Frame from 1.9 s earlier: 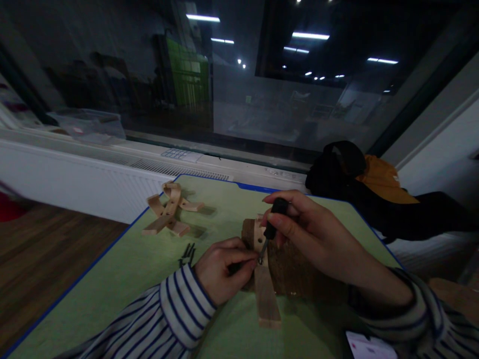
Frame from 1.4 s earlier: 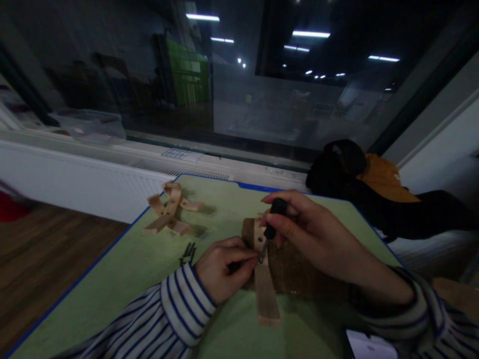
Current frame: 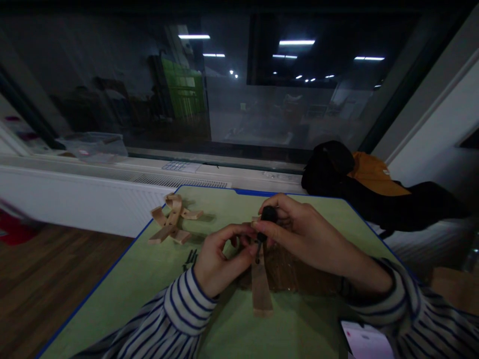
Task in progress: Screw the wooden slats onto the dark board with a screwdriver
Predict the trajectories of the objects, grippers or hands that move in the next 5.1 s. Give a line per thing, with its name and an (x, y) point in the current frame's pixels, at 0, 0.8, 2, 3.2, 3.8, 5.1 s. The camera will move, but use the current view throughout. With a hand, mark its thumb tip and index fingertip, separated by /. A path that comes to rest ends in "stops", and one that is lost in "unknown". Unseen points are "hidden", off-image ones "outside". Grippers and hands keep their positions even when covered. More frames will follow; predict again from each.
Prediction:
right hand: (258, 225)/(261, 219) (256, 227)/(261, 220) (261, 229)/(249, 202) (263, 233)/(249, 209) (265, 232)/(251, 210) (356, 324)/(331, 270)

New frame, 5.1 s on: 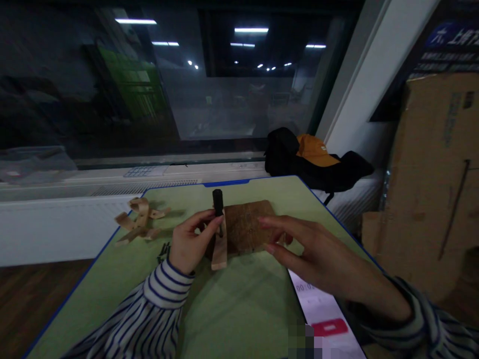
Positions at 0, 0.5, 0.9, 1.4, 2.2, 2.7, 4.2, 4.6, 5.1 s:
smartphone with lit screen: (322, 311) (328, 317) (322, 314) (292, 308) (251, 312) (252, 299) stops
right hand: (270, 249)/(257, 222) (335, 344)/(320, 282) outside/(330, 308) outside/(299, 301) outside/(250, 311) (257, 238)/(249, 199) (208, 200)/(208, 196) (209, 200)/(197, 194) (213, 203)/(200, 197)

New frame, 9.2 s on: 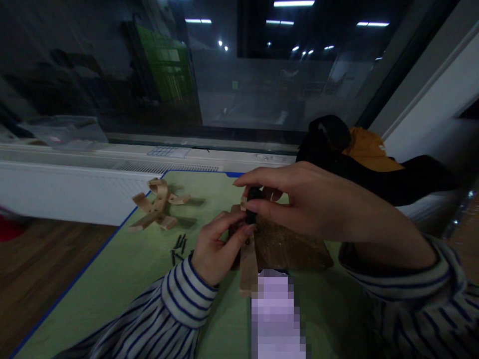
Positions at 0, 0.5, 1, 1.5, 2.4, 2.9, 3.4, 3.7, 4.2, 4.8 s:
right hand: (253, 203)/(236, 188) (251, 204)/(237, 193) (253, 205)/(240, 199) (254, 204)/(236, 202) (250, 208)/(234, 202) (250, 206)/(234, 200) (247, 208)/(233, 202) (244, 208)/(233, 201) stops

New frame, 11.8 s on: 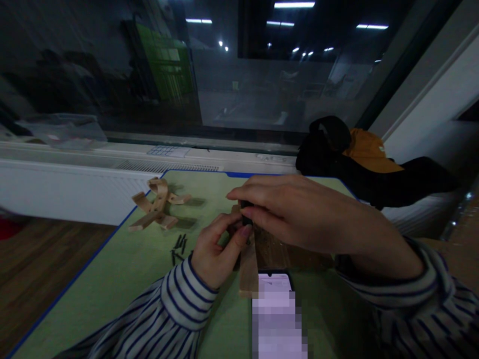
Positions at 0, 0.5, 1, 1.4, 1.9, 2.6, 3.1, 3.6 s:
right hand: (246, 212)/(228, 202) (247, 209)/(228, 199) (247, 212)/(228, 199) (248, 209)/(227, 202) (249, 209)/(228, 204) (245, 212)/(229, 207) (244, 217)/(231, 210) (244, 215)/(231, 214)

